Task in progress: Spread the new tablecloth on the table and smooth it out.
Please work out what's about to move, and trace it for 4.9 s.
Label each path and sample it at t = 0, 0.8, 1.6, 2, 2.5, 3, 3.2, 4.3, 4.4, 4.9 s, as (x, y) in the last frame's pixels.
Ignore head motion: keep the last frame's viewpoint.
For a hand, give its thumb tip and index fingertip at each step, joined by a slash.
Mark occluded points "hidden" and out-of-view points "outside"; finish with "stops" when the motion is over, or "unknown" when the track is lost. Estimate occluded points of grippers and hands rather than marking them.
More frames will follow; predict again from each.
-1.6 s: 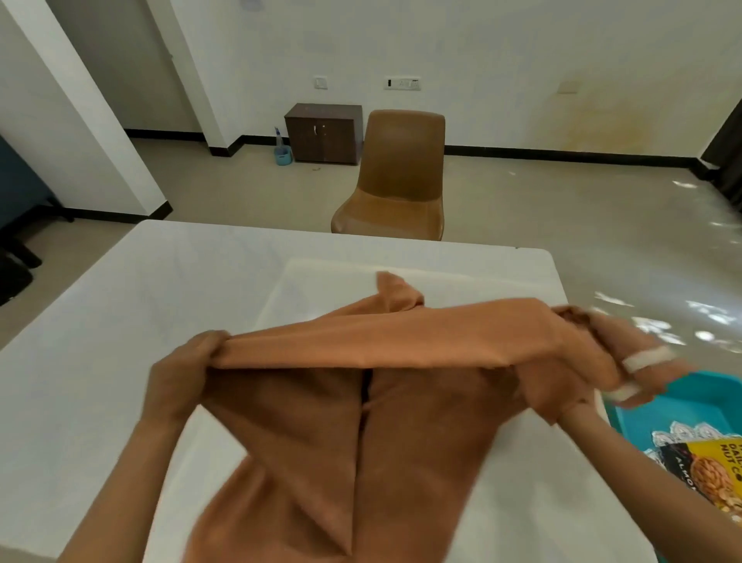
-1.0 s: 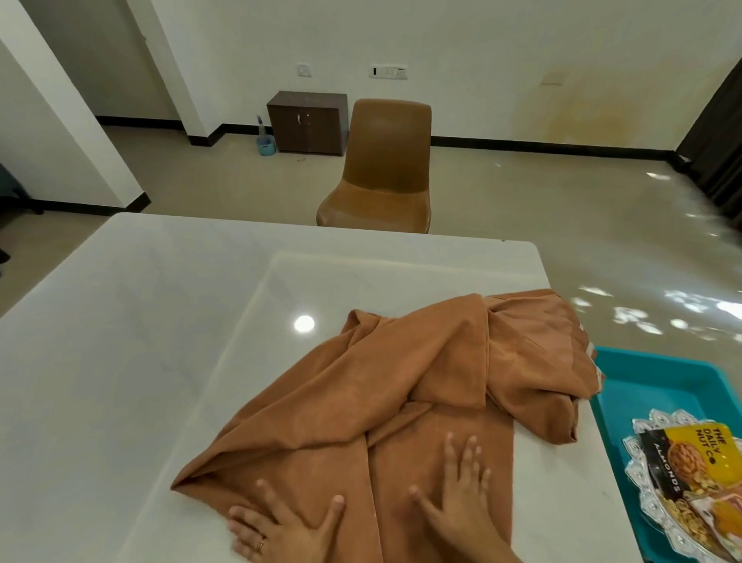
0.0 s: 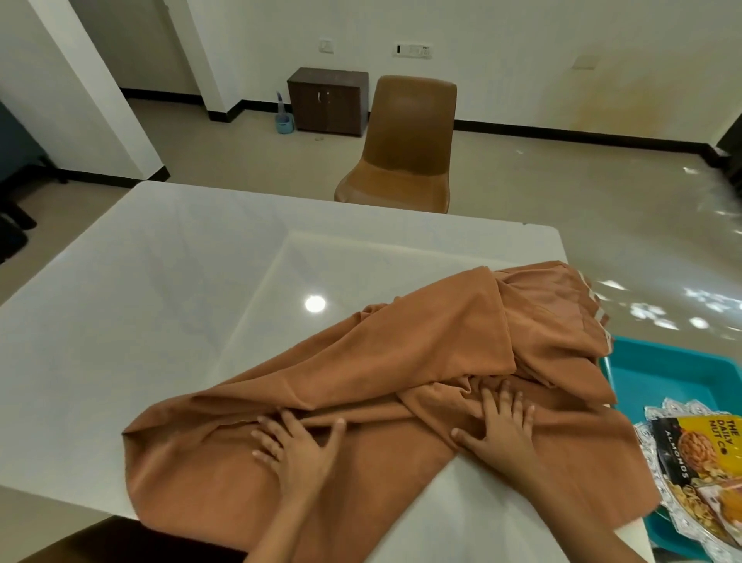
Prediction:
orange-brown tablecloth: (388, 389) (372, 373) (391, 378) (375, 348) (361, 360) (359, 345) (360, 343) (359, 345) (361, 349) (351, 350)
left hand: (348, 427)/(292, 419) (255, 419)/(219, 386) (327, 345)/(332, 343) (292, 288)/(273, 269) (333, 365)/(312, 334) (289, 326)/(267, 315) (324, 370)/(298, 360) (320, 412)/(300, 399) (325, 429)/(301, 405) (289, 456)/(292, 439)
right hand: (456, 425)/(482, 387) (536, 366)/(525, 359) (460, 317)/(457, 318) (422, 270)/(428, 250) (476, 320)/(475, 316) (469, 243)/(479, 220) (421, 364)/(441, 327) (411, 421)/(409, 400) (411, 423)/(413, 405) (433, 361)/(440, 382)

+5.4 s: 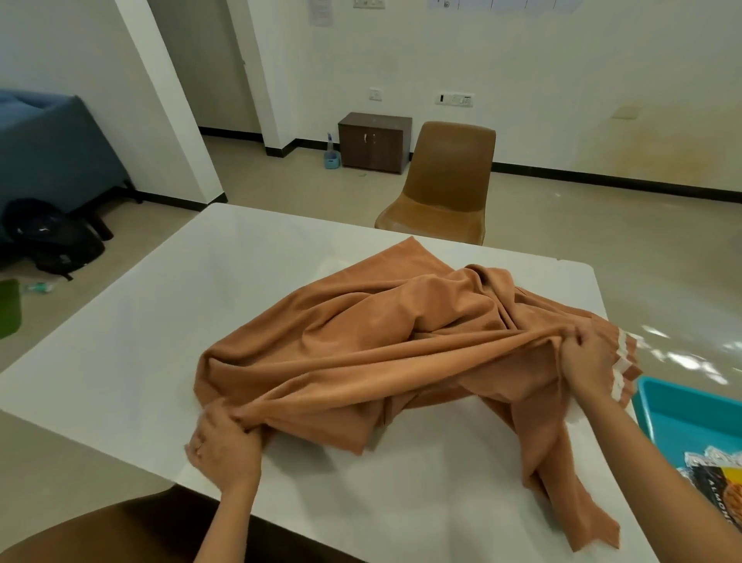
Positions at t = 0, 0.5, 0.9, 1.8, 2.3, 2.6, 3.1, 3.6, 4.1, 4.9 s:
orange-brown tablecloth: (417, 342) (414, 353) (430, 346) (442, 364) (463, 354) (464, 363) (468, 360) (449, 381) (451, 383) (379, 338)
left hand: (244, 429)/(219, 421) (346, 423)/(333, 407) (304, 420)/(311, 408) (276, 368)/(284, 369) (369, 385)/(347, 388) (400, 356)/(385, 362) (307, 324)/(308, 335) (333, 330)/(328, 320) (401, 363)/(397, 360) (257, 289)/(250, 295)
right hand: (565, 336)/(560, 339) (417, 418)/(418, 371) (488, 354)/(477, 337) (407, 343)/(421, 317) (541, 333)/(548, 328) (487, 298)/(493, 276) (537, 308)/(536, 303) (468, 302)/(494, 277) (492, 341)/(521, 320) (533, 286)/(556, 305)

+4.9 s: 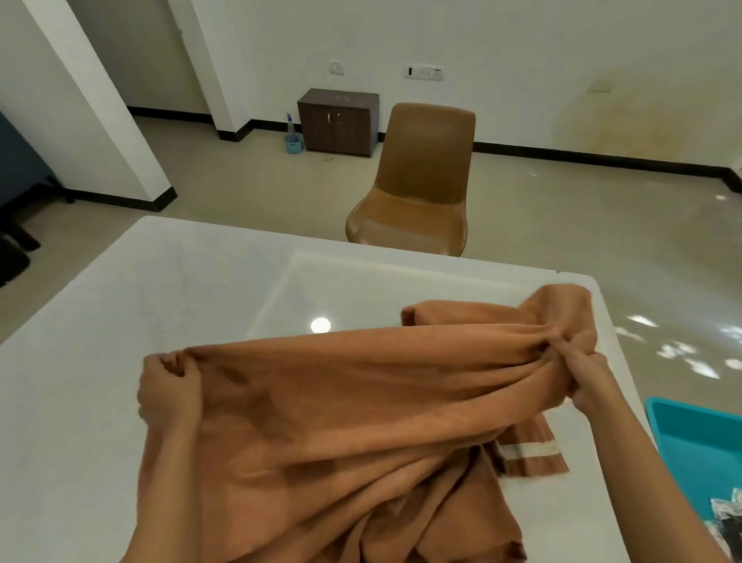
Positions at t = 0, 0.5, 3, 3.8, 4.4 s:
orange-brown tablecloth: (359, 418) (365, 423) (402, 450) (322, 428) (306, 409)
left hand: (190, 362)/(182, 370) (335, 378)/(319, 353) (347, 481)/(316, 428) (304, 460)/(270, 425) (213, 487)/(211, 445)
right hand: (549, 333)/(572, 349) (460, 349)/(457, 347) (517, 548)/(464, 543) (452, 397)/(450, 377) (585, 418)/(605, 411)

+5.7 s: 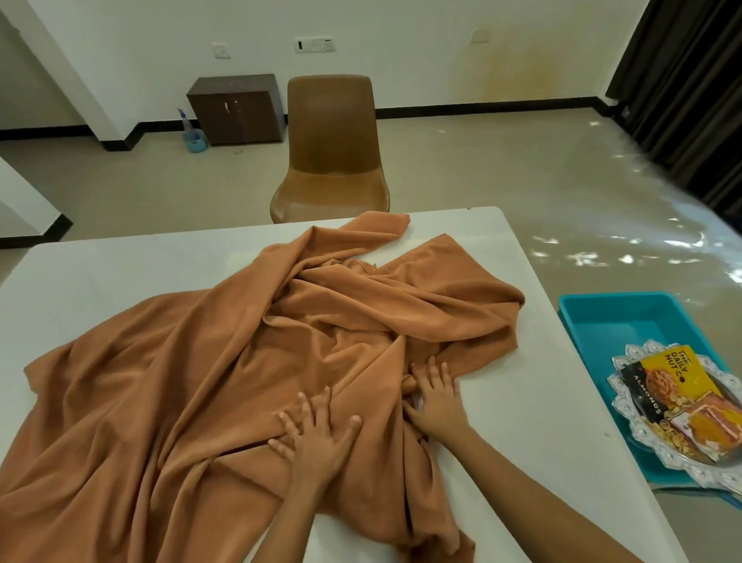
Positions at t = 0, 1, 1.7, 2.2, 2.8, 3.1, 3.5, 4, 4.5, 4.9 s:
orange-brown tablecloth: (272, 377) (349, 421) (351, 437) (366, 420) (318, 447) (304, 458) (296, 460) (277, 447) (253, 459) (153, 467)
left hand: (353, 420)/(322, 389) (327, 468)/(298, 437) (338, 536)/(289, 486) outside outside/(95, 560) (116, 514)/(150, 512) (31, 490)/(38, 496) (15, 526)/outside (72, 506)/(103, 500) outside
right hand: (403, 397)/(419, 360) (547, 429)/(572, 395) (462, 476)/(470, 424) (424, 482)/(429, 432) (173, 552)/(189, 490) outside/(211, 501) (216, 535)/(223, 488) (154, 478)/(177, 434) (137, 507)/(176, 445) (106, 520)/(153, 469)

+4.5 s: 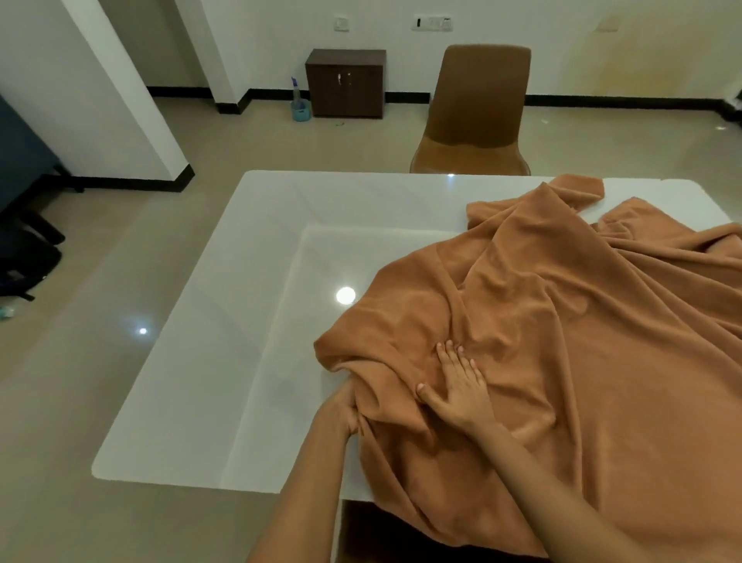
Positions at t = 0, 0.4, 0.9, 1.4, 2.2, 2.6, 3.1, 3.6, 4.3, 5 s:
orange-brown tablecloth: (551, 354) (482, 341) (440, 359) (439, 356) (388, 352) (386, 348) (387, 337) (342, 280) (336, 252) (343, 229)
left hand: (375, 371)/(384, 375) (196, 328)/(205, 311) (245, 343)/(239, 313) (193, 337)/(165, 346) (255, 313)/(262, 287) (233, 297)/(235, 284) (245, 304)/(250, 273) (237, 234)/(253, 223) (237, 231)/(250, 212) (266, 179)/(270, 195)
right hand: (418, 385)/(441, 342) (395, 390)/(417, 360) (341, 350)/(385, 320) (309, 396)/(378, 384) (359, 369)/(382, 354) (354, 374)/(387, 356) (319, 276)/(371, 279) (195, 271)/(226, 246) (251, 265)/(289, 261) (251, 267)/(288, 261)

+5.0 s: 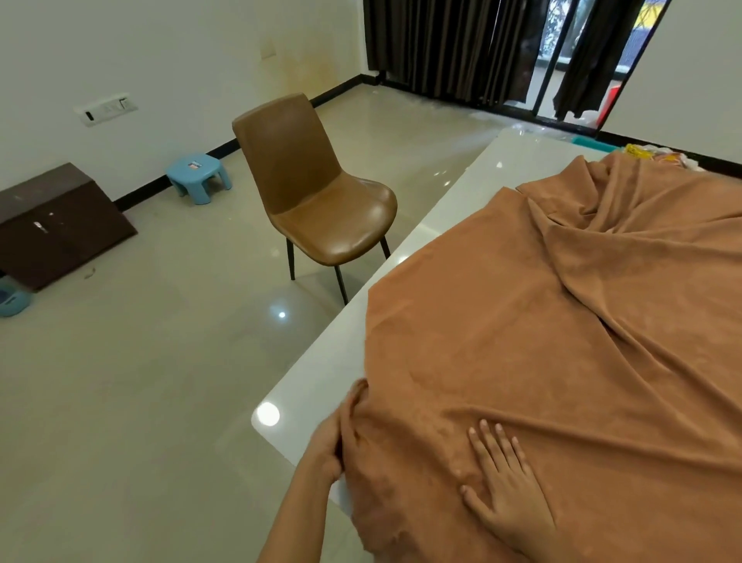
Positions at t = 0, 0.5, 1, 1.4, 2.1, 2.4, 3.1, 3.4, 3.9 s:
orange-brown tablecloth: (556, 342) (502, 340) (509, 330) (514, 346) (508, 364) (524, 348) (494, 280) (492, 278) (513, 255)
left hand: (361, 393)/(372, 405) (315, 399)/(303, 370) (275, 391)/(245, 399) (243, 410)/(227, 417) (343, 396)/(353, 360) (343, 386)/(350, 367) (313, 359)/(335, 347) (336, 277)/(349, 274) (419, 249)/(439, 246)
right hand: (463, 493)/(473, 435) (412, 429)/(438, 405) (326, 464)/(358, 413) (289, 471)/(328, 412) (358, 456)/(404, 435) (394, 407)/(432, 394) (405, 276)/(441, 277) (376, 266)/(413, 263) (371, 266)/(405, 262)

